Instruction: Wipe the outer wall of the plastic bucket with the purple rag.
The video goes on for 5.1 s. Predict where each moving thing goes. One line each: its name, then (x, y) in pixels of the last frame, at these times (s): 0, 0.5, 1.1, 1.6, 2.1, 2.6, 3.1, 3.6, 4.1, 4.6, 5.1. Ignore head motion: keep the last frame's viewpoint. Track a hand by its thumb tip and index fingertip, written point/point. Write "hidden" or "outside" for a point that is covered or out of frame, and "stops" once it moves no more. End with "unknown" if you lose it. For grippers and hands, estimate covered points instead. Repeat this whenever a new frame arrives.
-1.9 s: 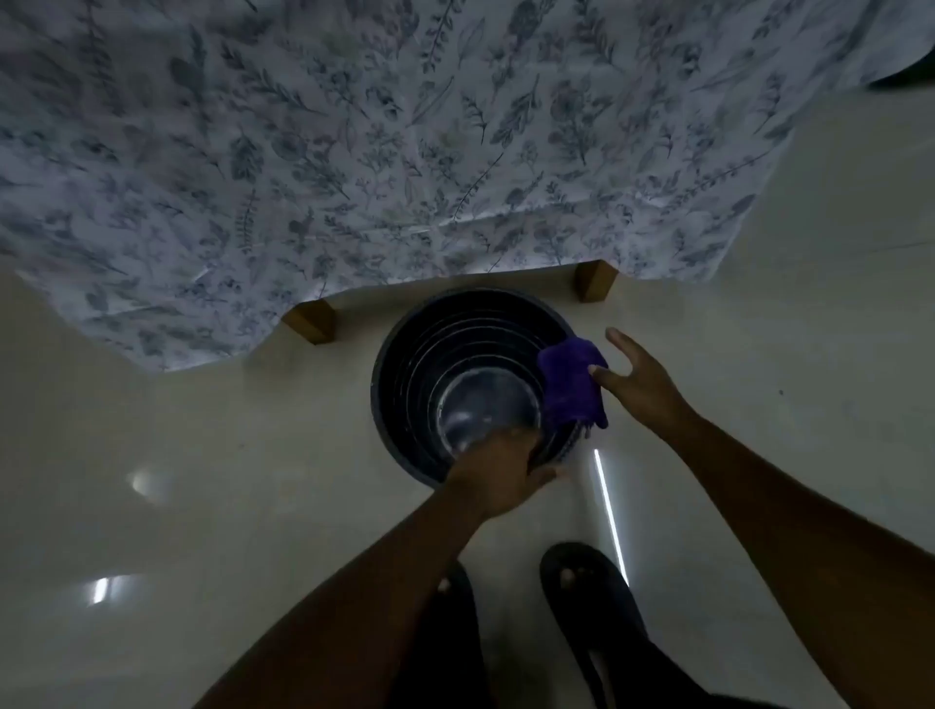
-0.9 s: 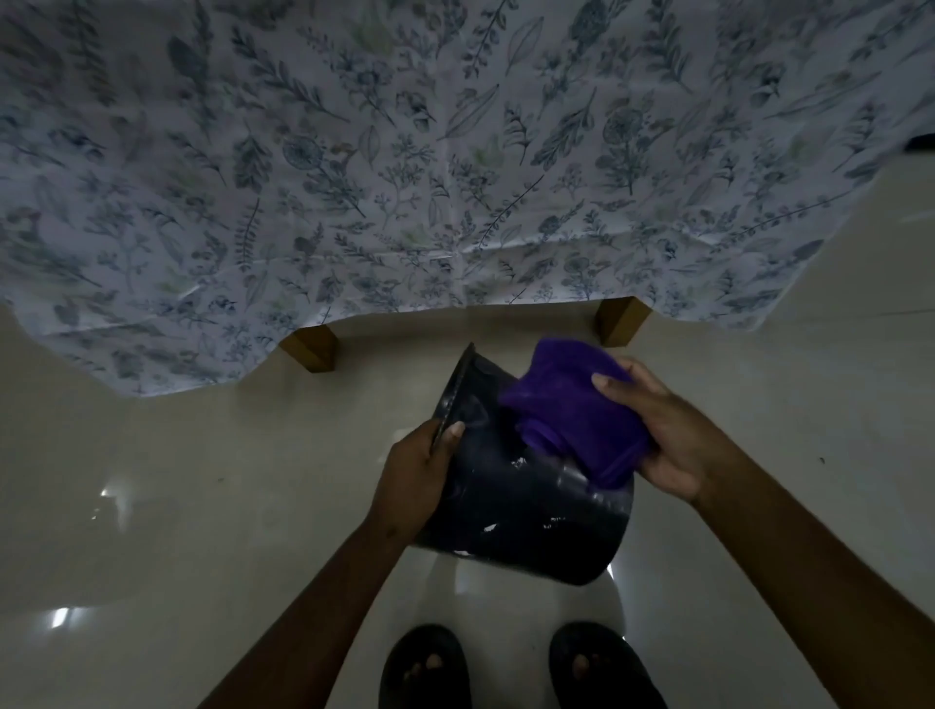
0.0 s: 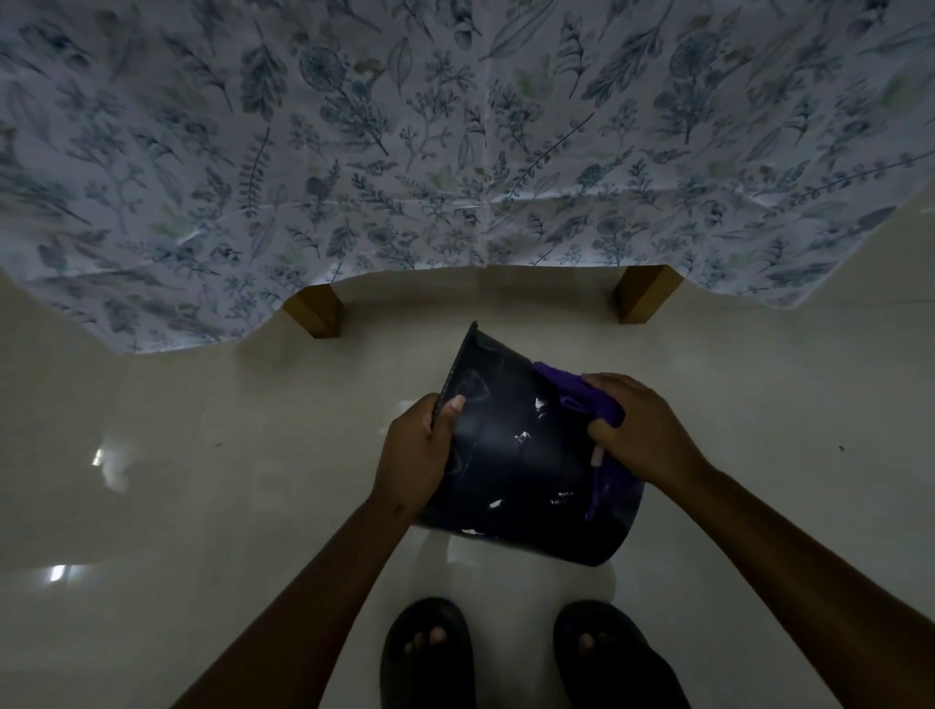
black plastic bucket: (526, 450) (527, 451) (521, 457) (518, 471) (516, 471) (519, 452) (517, 452) (515, 450) (518, 448) (526, 446) (526, 430)
purple rag: (592, 424) (576, 410) (556, 423) (547, 439) (542, 448) (531, 465) (542, 455) (535, 475) (533, 470) (553, 455) (566, 425)
left hand: (454, 395)/(454, 424) (457, 393)/(460, 422) (453, 409)/(456, 429) (445, 420)/(449, 433) (441, 414)/(446, 435) (455, 385)/(459, 405) (447, 392)/(449, 415) (457, 374)/(457, 392) (471, 355)/(471, 375) (453, 382)/(454, 403) (474, 346)/(474, 367)
right hand: (590, 424)/(581, 377) (562, 424)/(564, 387) (531, 411)/(522, 365) (511, 435)/(500, 395) (502, 451)/(495, 410) (494, 489)/(485, 443) (500, 470)/(496, 423) (494, 498)/(493, 446) (488, 492)/(479, 439) (513, 473)/(505, 422) (526, 428)/(524, 385)

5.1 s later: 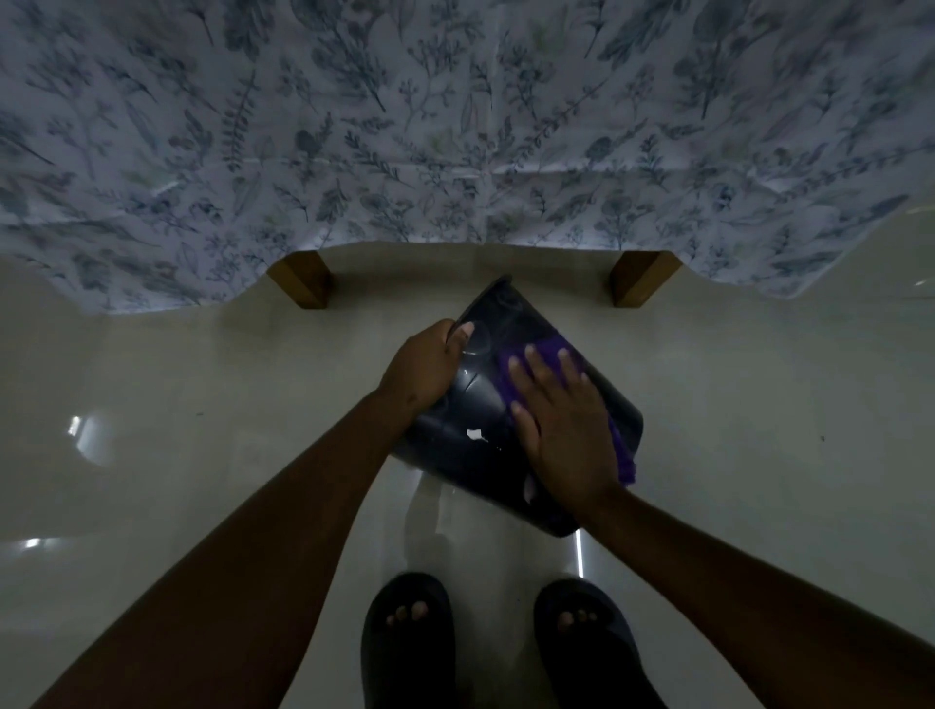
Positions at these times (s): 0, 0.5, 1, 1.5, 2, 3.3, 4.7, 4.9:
black plastic bucket: (519, 409) (524, 435) (514, 440) (523, 427) (531, 414) (487, 451) (494, 433) (488, 437)
purple rag: (560, 405) (558, 406) (548, 411) (568, 414) (573, 406) (539, 456) (522, 466) (531, 423)
left hand: (469, 321)/(468, 343) (494, 324)/(486, 349) (488, 325)/(484, 352) (462, 351)/(457, 377) (490, 323)/(483, 350) (491, 320)/(476, 337) (475, 316)/(465, 336) (467, 317)/(458, 338)
right hand: (518, 407)/(518, 363) (547, 362)/(550, 333) (507, 396)/(509, 352) (536, 400)/(534, 356) (526, 411)/(516, 368) (500, 429)/(502, 382) (491, 503)/(462, 470) (497, 408)/(489, 367)

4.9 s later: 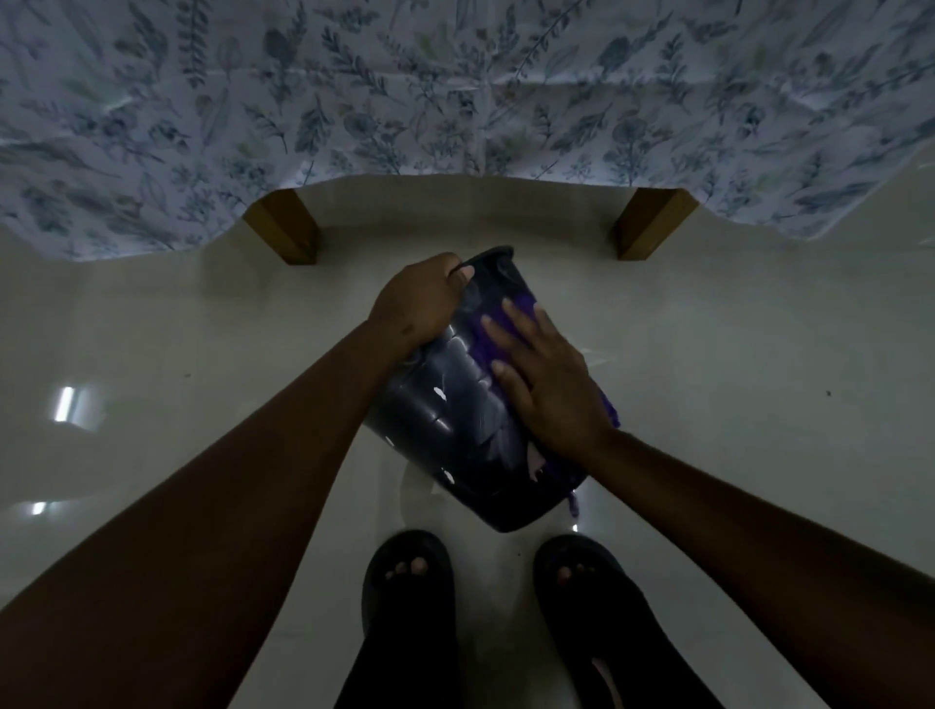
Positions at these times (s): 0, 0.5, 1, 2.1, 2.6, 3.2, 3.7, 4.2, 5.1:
black plastic bucket: (488, 392) (488, 391) (492, 390) (492, 390) (503, 376) (504, 363) (500, 356) (502, 354) (508, 381)
purple rag: (535, 376) (540, 382) (521, 399) (529, 369) (547, 351) (534, 365) (523, 380) (518, 376) (554, 357)
right hand: (499, 360)/(490, 317) (501, 367)/(489, 326) (474, 404)/(472, 349) (499, 326)/(502, 295) (516, 325)/(515, 285) (485, 385)/(471, 338) (475, 392)/(482, 334) (468, 390)/(487, 330) (511, 331)/(520, 294)

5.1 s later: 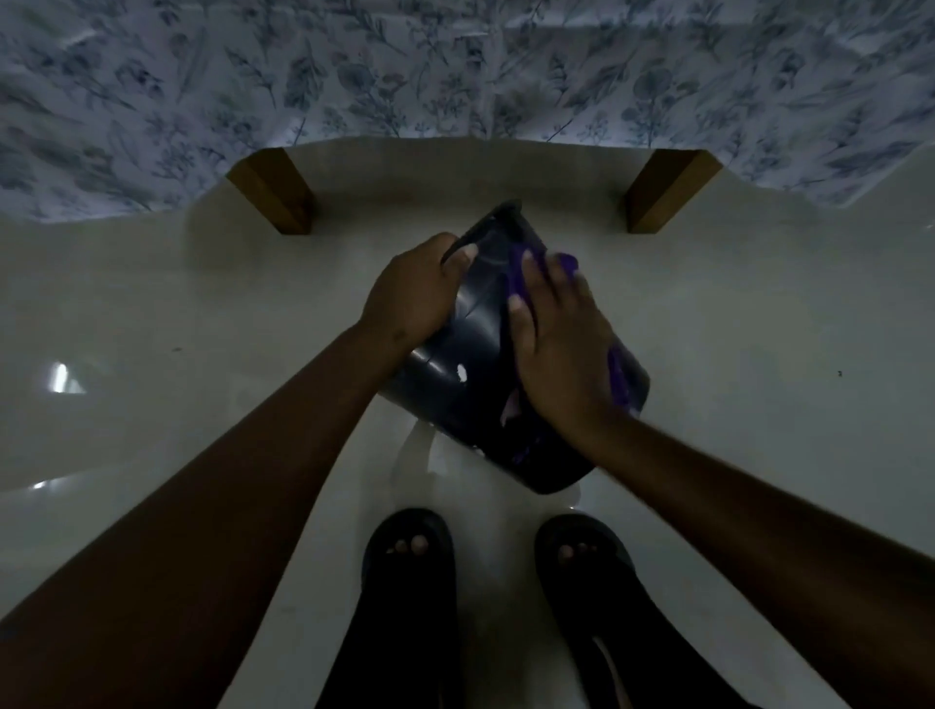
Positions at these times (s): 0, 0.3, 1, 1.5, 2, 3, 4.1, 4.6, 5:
black plastic bucket: (514, 355) (521, 347) (524, 346) (520, 349) (514, 353) (533, 327) (528, 316) (528, 324) (526, 327)
purple rag: (562, 330) (554, 326) (570, 327) (556, 327) (563, 328) (557, 336) (546, 342) (583, 321) (567, 318)
left hand: (472, 242)/(465, 272) (489, 221)/(483, 247) (482, 222)/(474, 250) (472, 231)/(466, 262) (465, 241)/(460, 272) (480, 240)/(477, 256) (482, 226)/(477, 242) (477, 230)/(471, 247) (481, 234)/(478, 248)
right hand: (519, 301)/(528, 263) (553, 259)/(546, 240) (536, 299)/(540, 261) (559, 263)/(554, 248) (564, 238)/(547, 244) (518, 340)/(521, 288) (512, 363)/(511, 307) (585, 258)/(585, 251) (563, 246)/(560, 238)

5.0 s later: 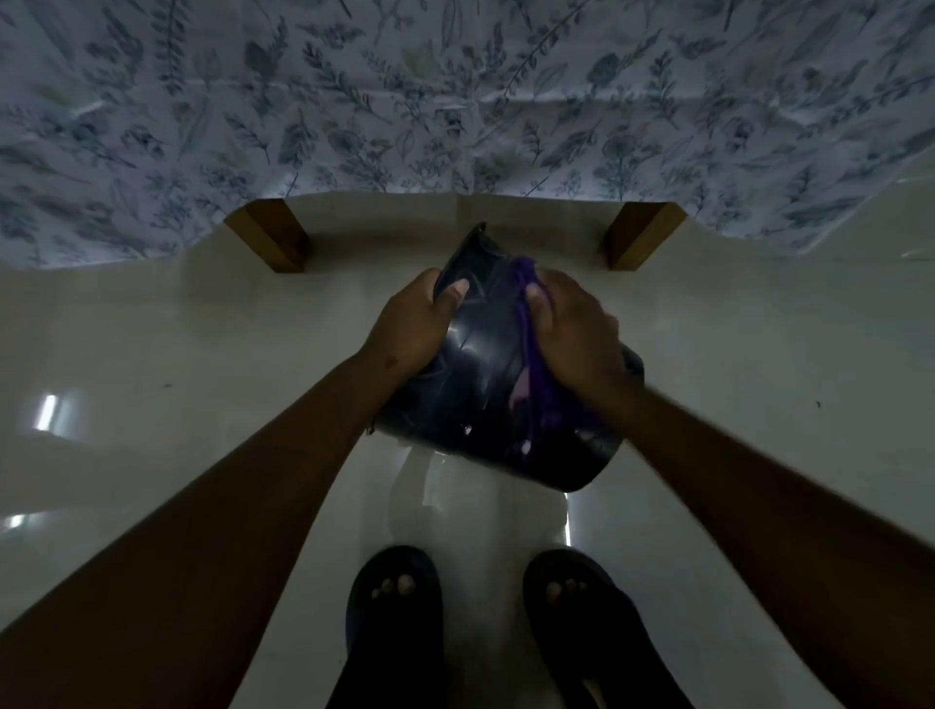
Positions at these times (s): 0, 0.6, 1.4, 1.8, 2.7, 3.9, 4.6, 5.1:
black plastic bucket: (505, 365) (504, 360) (507, 370) (513, 359) (516, 391) (506, 390) stops
purple rag: (546, 355) (540, 354) (559, 352) (522, 382) (562, 369) (555, 369) (560, 377) (558, 359)
left hand: (461, 278)/(459, 290) (459, 272)/(460, 284) (463, 279)/(458, 293) (474, 270)/(456, 279) (453, 298)/(444, 336) (469, 272)/(455, 311) (484, 264)/(473, 299) (480, 265)/(469, 297)
right hand: (539, 288)/(538, 279) (503, 353)/(497, 309) (553, 270)/(533, 291) (487, 401)/(481, 349) (557, 290)/(538, 288) (553, 304)/(552, 301) (516, 364)/(530, 320) (542, 281)/(535, 291)

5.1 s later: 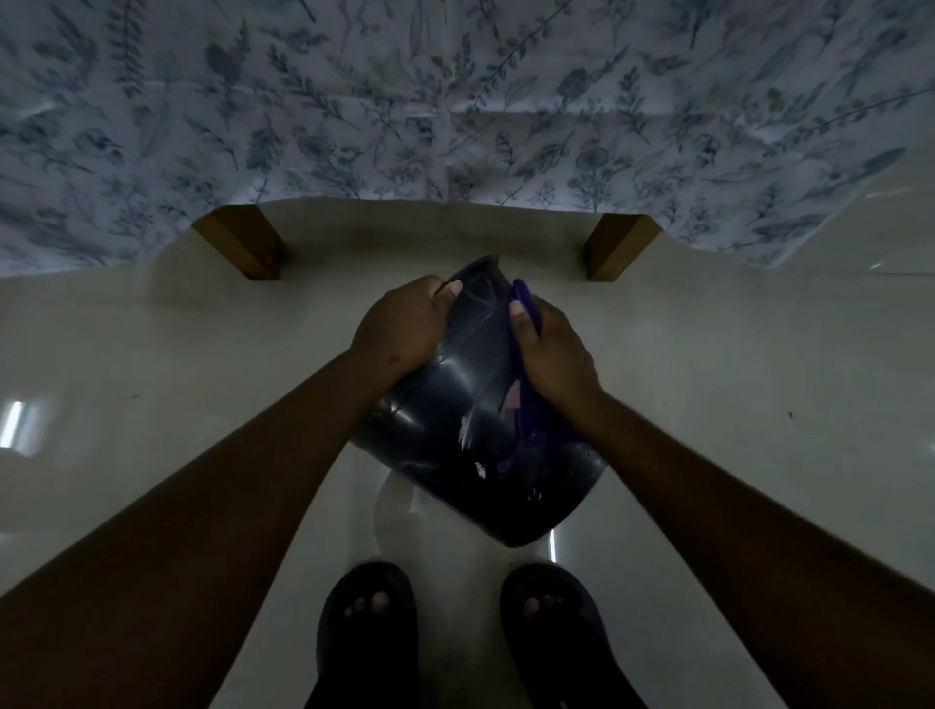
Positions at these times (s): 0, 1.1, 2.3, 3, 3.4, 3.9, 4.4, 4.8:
black plastic bucket: (482, 403) (502, 381) (508, 370) stops
purple rag: (533, 373) (551, 365) (518, 413) (511, 411) (541, 380) (539, 372) (539, 358) (542, 353)
left hand: (454, 278)/(443, 310) (461, 274)/(465, 281) (463, 261)/(466, 280) (463, 266)/(464, 280) (461, 266)/(462, 286) (459, 263)/(462, 276) (464, 260)/(464, 276) (458, 281)/(452, 285)
right hand: (516, 295)/(510, 304) (529, 332)/(547, 294) (465, 435)/(484, 370) (460, 441)/(475, 374) (499, 374)/(523, 324) (499, 366)/(520, 316) (518, 329)/(542, 294) (526, 284)/(532, 264)

